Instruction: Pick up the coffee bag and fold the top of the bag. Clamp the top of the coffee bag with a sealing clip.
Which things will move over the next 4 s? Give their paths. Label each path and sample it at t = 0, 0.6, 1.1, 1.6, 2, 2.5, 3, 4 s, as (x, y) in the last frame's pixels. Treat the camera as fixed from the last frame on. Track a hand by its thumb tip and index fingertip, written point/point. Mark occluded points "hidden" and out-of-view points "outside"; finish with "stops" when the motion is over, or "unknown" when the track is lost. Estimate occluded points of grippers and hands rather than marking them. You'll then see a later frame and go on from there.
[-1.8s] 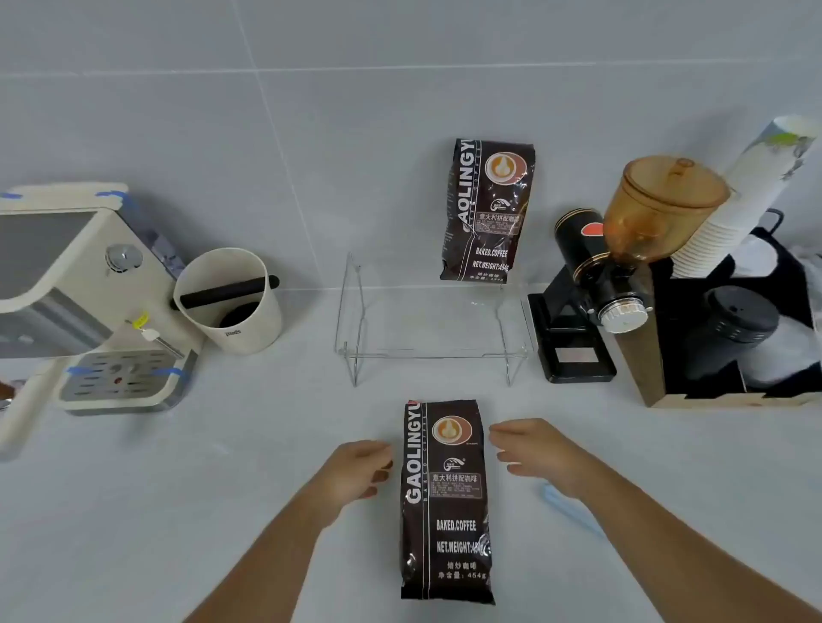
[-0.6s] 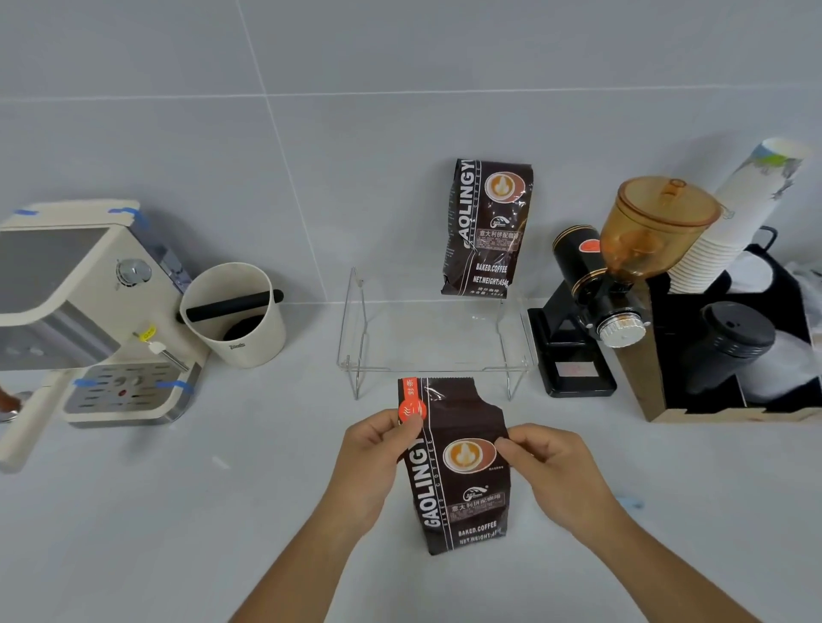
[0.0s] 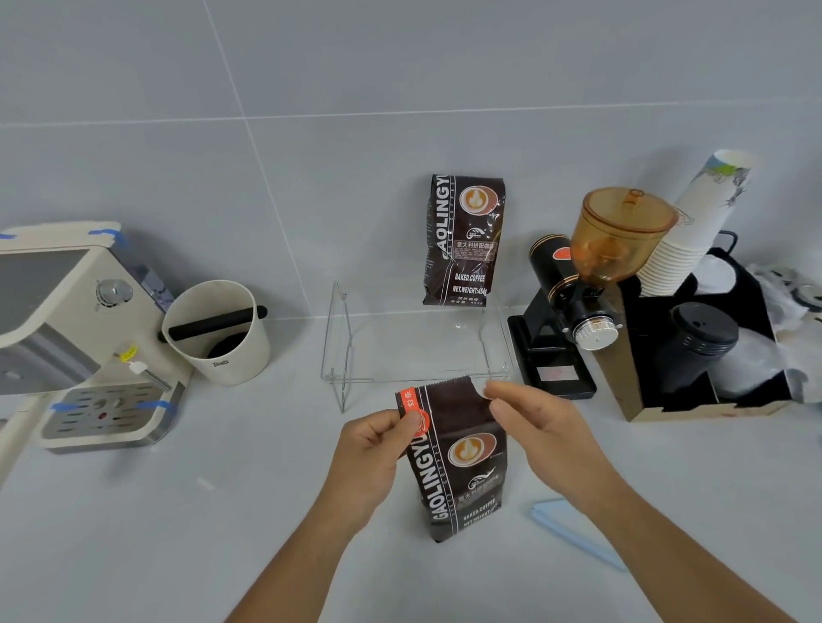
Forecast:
dark brown coffee bag: (457, 462) (455, 459) (452, 461) (448, 472) (448, 470) (450, 483) stops
light blue sealing clip: (569, 529) (569, 529) (569, 529) (569, 529) (569, 529) (569, 529) (569, 529) (592, 526)
left hand: (419, 413)/(422, 438) (418, 410)/(391, 449) (416, 419)/(404, 369) (411, 420)/(410, 413) (411, 425)/(421, 417) (420, 455)/(428, 447) (420, 454)/(430, 457) (403, 468)/(415, 455)
right hand: (491, 403)/(483, 388) (482, 411)/(477, 415) (471, 417)/(467, 391) (460, 419)/(453, 416) (456, 412)/(451, 409) (457, 461)/(445, 445) (483, 445)/(469, 438) (597, 501)/(588, 504)

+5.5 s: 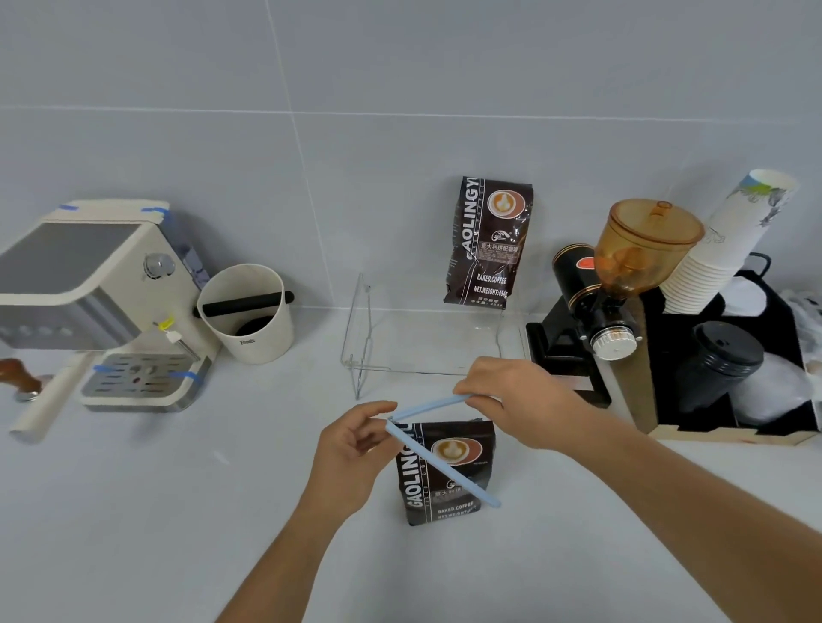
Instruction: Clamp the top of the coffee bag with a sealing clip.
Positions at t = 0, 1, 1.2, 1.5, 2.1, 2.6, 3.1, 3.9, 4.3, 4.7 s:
light blue sealing clip: (437, 434) (423, 431) (426, 431) (435, 428) (436, 429) (435, 435) (435, 433) (456, 432) stops
left hand: (395, 442)/(400, 410) (392, 442)/(397, 401) (392, 442)/(399, 402) (393, 444)/(400, 408) (391, 441)/(400, 400) (386, 448)/(397, 413) (395, 449)/(401, 412) (444, 435)/(447, 415) (441, 436)/(441, 425) (436, 437)/(439, 432)
right hand: (465, 395)/(452, 391) (458, 493)/(442, 386) (455, 473)/(440, 389) (461, 458)/(447, 389) (465, 454)/(468, 421) (463, 461)/(466, 419) (463, 453)/(463, 415) (476, 446)/(475, 414) (474, 436)/(474, 424) (476, 444)/(474, 427)

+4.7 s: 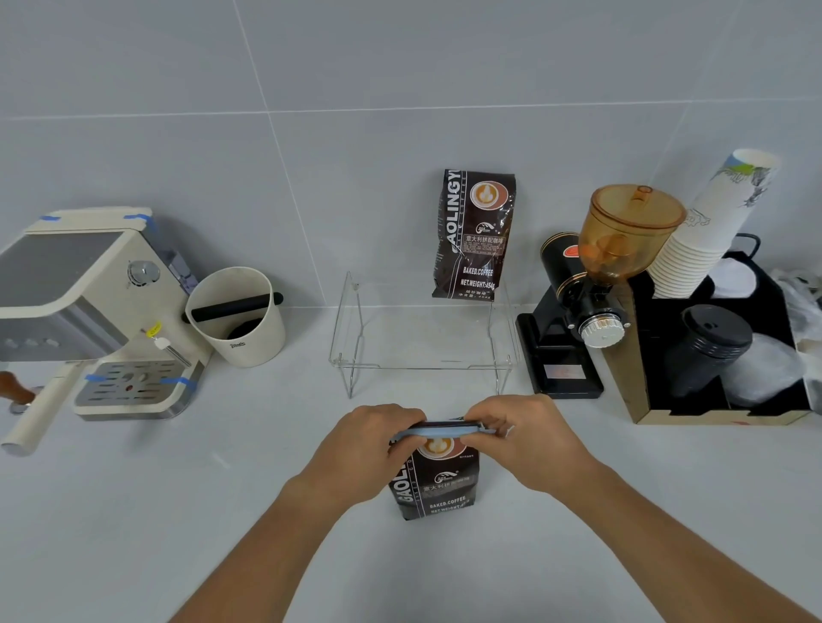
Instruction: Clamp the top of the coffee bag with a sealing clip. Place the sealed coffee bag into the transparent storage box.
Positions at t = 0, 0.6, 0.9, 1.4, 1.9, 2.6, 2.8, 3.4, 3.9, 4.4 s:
dark brown coffee bag: (435, 469) (435, 470) (436, 468) (433, 467) (430, 460) (410, 358) (398, 308) (379, 233) (383, 240) (386, 234)
light blue sealing clip: (441, 429) (441, 430) (439, 425) (422, 426) (420, 416) (407, 296) (394, 243) (376, 184) (382, 195) (383, 178)
left hand: (423, 432)/(426, 427) (422, 433)/(427, 426) (423, 428)/(427, 413) (390, 453)/(391, 426) (401, 484)/(392, 441) (372, 377)/(367, 341) (361, 329)/(357, 292) (353, 239)/(361, 215) (359, 252)/(364, 226) (364, 246)/(368, 218)
right hand: (463, 437)/(460, 421) (465, 436)/(478, 433) (465, 433)/(467, 423) (465, 442)/(461, 399) (460, 460)/(453, 444) (445, 359)/(431, 347) (434, 309)/(418, 293) (404, 238)/(392, 221) (403, 245)/(396, 233) (404, 241)/(395, 221)

